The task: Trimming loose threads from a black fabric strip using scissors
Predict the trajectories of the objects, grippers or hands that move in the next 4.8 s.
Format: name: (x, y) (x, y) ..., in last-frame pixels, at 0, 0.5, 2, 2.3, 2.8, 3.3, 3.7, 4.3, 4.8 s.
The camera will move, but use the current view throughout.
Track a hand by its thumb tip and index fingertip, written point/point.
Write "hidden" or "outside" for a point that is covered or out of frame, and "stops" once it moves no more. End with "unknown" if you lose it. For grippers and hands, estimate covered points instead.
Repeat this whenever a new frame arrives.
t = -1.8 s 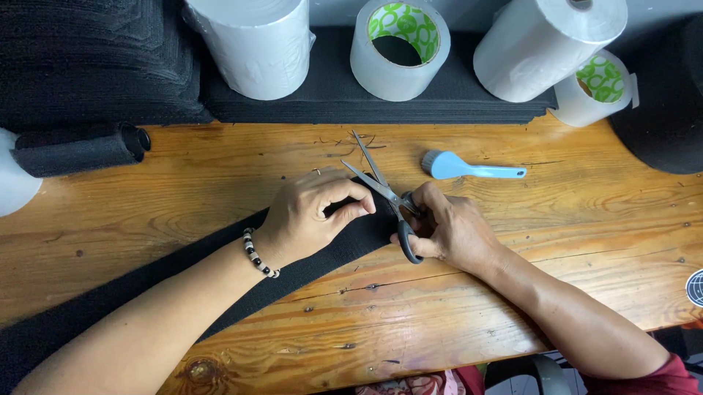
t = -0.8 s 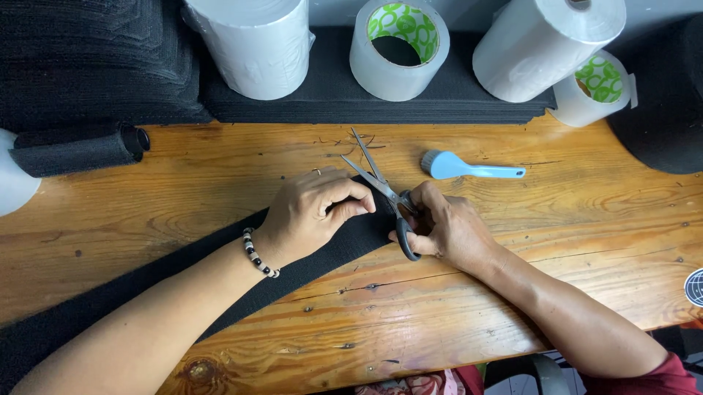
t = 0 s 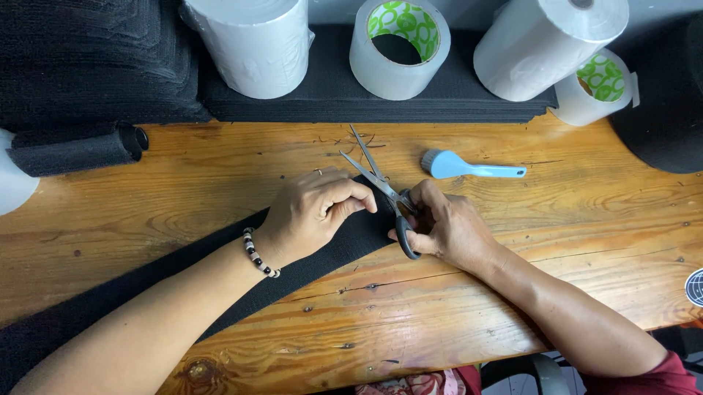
black-handled scissors: (393, 196) (394, 196) (394, 194) (395, 194) (397, 193) (394, 194) (422, 169) (407, 178) (394, 187)
long black fabric strip: (280, 284) (281, 284) (281, 286) (280, 287) (279, 287) (281, 285) (283, 284) (281, 276) (269, 272)
left hand: (368, 196)/(370, 205) (366, 194)/(368, 205) (371, 200)/(373, 209) (368, 198)/(372, 208) (366, 196)/(373, 206) (364, 196)/(372, 208) (365, 196)/(370, 210) (354, 181)/(366, 191) (349, 170)/(364, 178)
right hand: (399, 237)/(413, 208) (403, 235)/(416, 209) (399, 232)/(414, 205) (402, 231)/(419, 205) (403, 230)/(416, 206) (404, 223)/(417, 208) (413, 195)/(424, 188) (403, 209)/(417, 192) (392, 218)/(406, 201)

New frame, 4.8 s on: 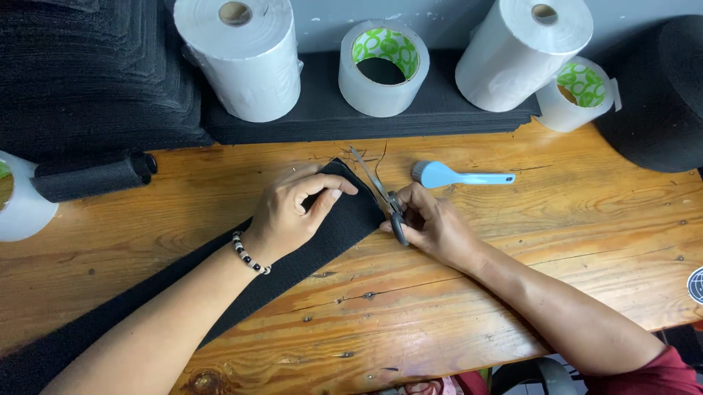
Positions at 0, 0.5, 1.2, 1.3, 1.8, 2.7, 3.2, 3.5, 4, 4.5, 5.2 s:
black-handled scissors: (387, 199) (389, 200) (406, 190) (398, 191) (387, 187) (376, 196) stops
long black fabric strip: (267, 282) (263, 277) (266, 286) (267, 287) (255, 277) (241, 271) stops
left hand: (340, 184)/(354, 190) (336, 183)/(341, 178) (345, 193)/(350, 192) (344, 192)/(348, 191) (326, 176)/(331, 173) (304, 160)/(306, 159) stops
right hand: (387, 229)/(399, 211) (391, 237)/(406, 214) (374, 215)/(384, 198) (376, 216)/(387, 200) (375, 214)/(391, 199) (385, 233)/(403, 210) stops

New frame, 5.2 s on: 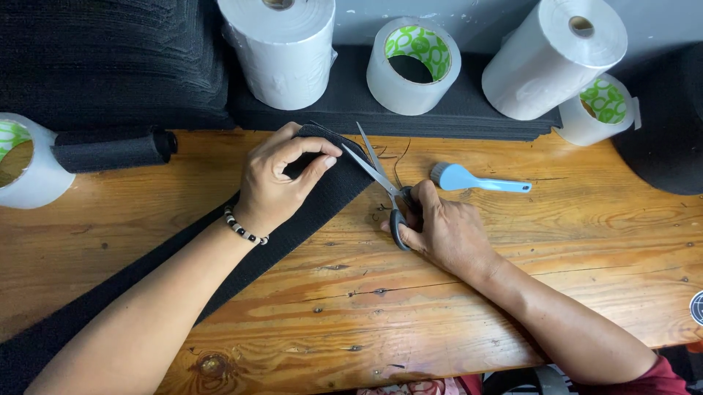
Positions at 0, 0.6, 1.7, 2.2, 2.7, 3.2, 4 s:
left hand: (332, 151)/(337, 152) (331, 151)/(336, 153) (332, 154)/(335, 158) (337, 158)/(340, 163) (337, 158)/(340, 163) (339, 160)/(342, 167) (343, 166)/(344, 171)

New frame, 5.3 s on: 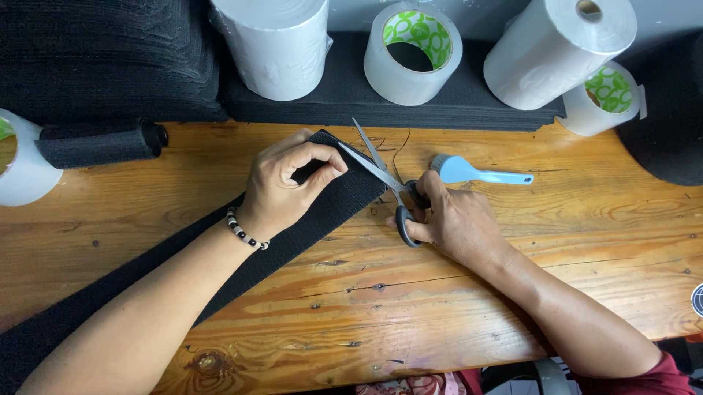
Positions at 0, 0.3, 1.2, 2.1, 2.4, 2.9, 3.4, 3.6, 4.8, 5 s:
left hand: (342, 162)/(344, 166) (342, 161)/(344, 167) (344, 163)/(344, 168) (344, 160)/(349, 166) (345, 160)/(352, 168) (340, 155)/(349, 168) (344, 160)/(353, 173) (344, 160)/(352, 174) (348, 163)/(357, 181) (352, 168)/(359, 186)

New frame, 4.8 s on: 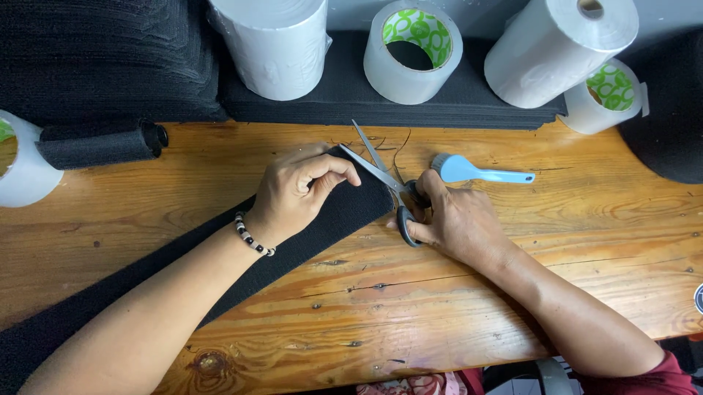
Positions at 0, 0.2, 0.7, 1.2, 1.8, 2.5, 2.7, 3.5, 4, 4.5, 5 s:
left hand: (348, 163)/(357, 181) (352, 168)/(359, 185) (350, 166)/(359, 182) (352, 171)/(358, 188) (356, 168)/(363, 185) (356, 176)/(363, 188) stops
right hand: (403, 223)/(425, 198) (403, 225)/(423, 199) (399, 224)/(426, 201) (402, 226)/(425, 196) (404, 220)/(422, 192) (408, 223)/(411, 187) (413, 225)/(411, 186) (417, 228)/(412, 191) (405, 233)/(415, 194) (403, 231)/(420, 199) (409, 231)/(424, 202)

